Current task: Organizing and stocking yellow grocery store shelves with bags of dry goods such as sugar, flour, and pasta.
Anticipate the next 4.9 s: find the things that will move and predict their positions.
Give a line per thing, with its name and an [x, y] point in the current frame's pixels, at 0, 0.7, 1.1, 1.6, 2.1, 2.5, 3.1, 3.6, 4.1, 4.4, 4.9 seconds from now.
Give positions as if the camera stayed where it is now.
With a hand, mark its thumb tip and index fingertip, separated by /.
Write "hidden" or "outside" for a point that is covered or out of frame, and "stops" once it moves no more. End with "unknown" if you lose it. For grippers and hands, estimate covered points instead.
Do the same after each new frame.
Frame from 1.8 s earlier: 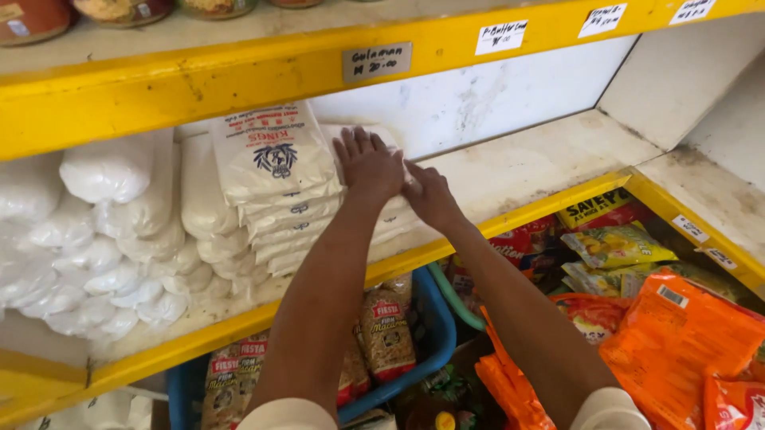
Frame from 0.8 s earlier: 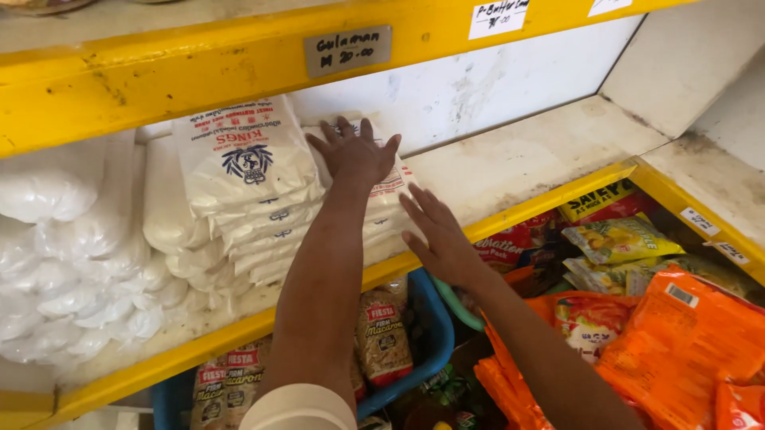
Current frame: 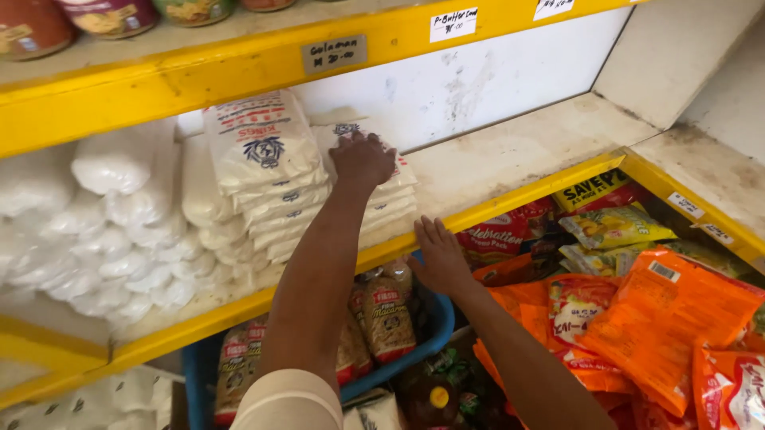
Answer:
white Kings flour bag: hidden outside outside outside outside outside [434, 347] [409, 181] [371, 168] [377, 162] [380, 157]
left hand: [390, 149]/[367, 136] [363, 415]/[361, 410] outside outside outside outside [427, 357]/[431, 337] [401, 173]/[385, 161] [393, 148]/[375, 129] [396, 135]/[372, 121] [395, 136]/[361, 120]
right hand: [407, 258]/[418, 221] outside/[388, 420] outside outside outside outside [481, 388]/[483, 353] [447, 219]/[463, 193] [392, 178]/[395, 156] [409, 171]/[398, 166] [405, 184]/[418, 150]

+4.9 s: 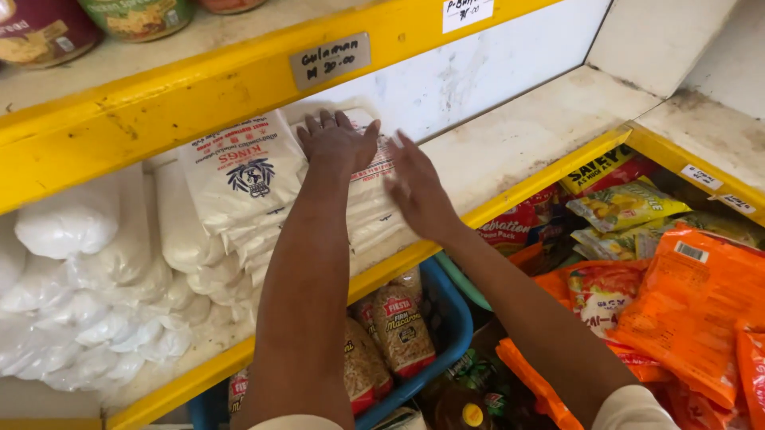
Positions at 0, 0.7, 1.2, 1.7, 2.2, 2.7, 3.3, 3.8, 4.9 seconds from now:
white Kings flour bag: outside outside outside outside outside outside outside outside [408, 139]
left hand: [377, 124]/[337, 110] [358, 121]/[335, 110] [354, 126]/[336, 117] [366, 161]/[354, 151] [374, 318]/[372, 308] outside outside outside [399, 146]/[353, 116]
right hand: [394, 177]/[405, 137] [381, 209]/[375, 167] [420, 258]/[409, 216] [414, 272]/[403, 239] [405, 387]/[386, 360] outside outside outside [462, 165]/[452, 153]

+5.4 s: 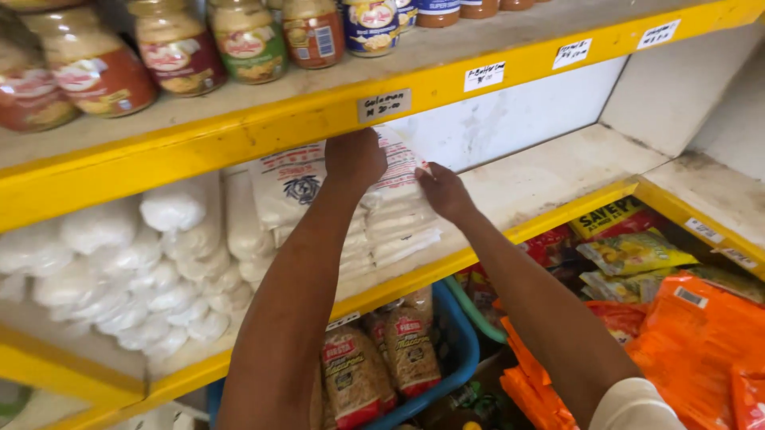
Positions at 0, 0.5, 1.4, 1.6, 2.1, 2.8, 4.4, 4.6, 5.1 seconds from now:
white Kings flour bag: [390, 161] [391, 168] [404, 175] [389, 170] [389, 170] [389, 170] [389, 170] [389, 170] hidden
white Kings flour bag: outside outside outside outside outside outside outside [436, 385] [397, 161]
left hand: [379, 152]/[370, 142] [411, 146]/[372, 122] [395, 138]/[378, 141] [388, 155]/[378, 155] [426, 217]/[404, 202] outside outside outside/[437, 394] [385, 153]/[359, 150]
right hand: [418, 171]/[422, 172] [425, 164]/[418, 166] [459, 222]/[460, 196] [518, 301]/[509, 283] [494, 374]/[485, 353] outside outside outside/[500, 391] [433, 162]/[431, 160]

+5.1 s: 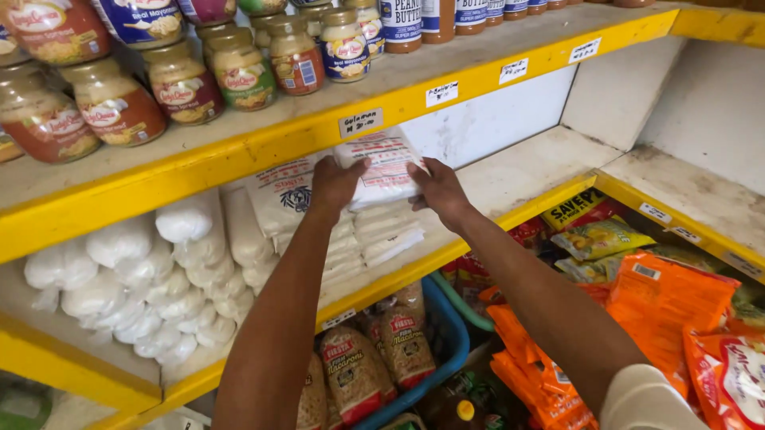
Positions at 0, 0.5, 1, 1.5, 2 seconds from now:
white Kings flour bag: [380, 167] [374, 156] [351, 189] [374, 181] [379, 167]
left hand: [369, 162]/[348, 161] [374, 150]/[352, 132] [383, 151]/[375, 134] [377, 148]/[366, 132] [400, 206]/[389, 183]
right hand: [409, 164]/[409, 164] [387, 154]/[394, 146] [366, 180]/[369, 160] [383, 172]/[384, 150] [451, 207]/[448, 197]

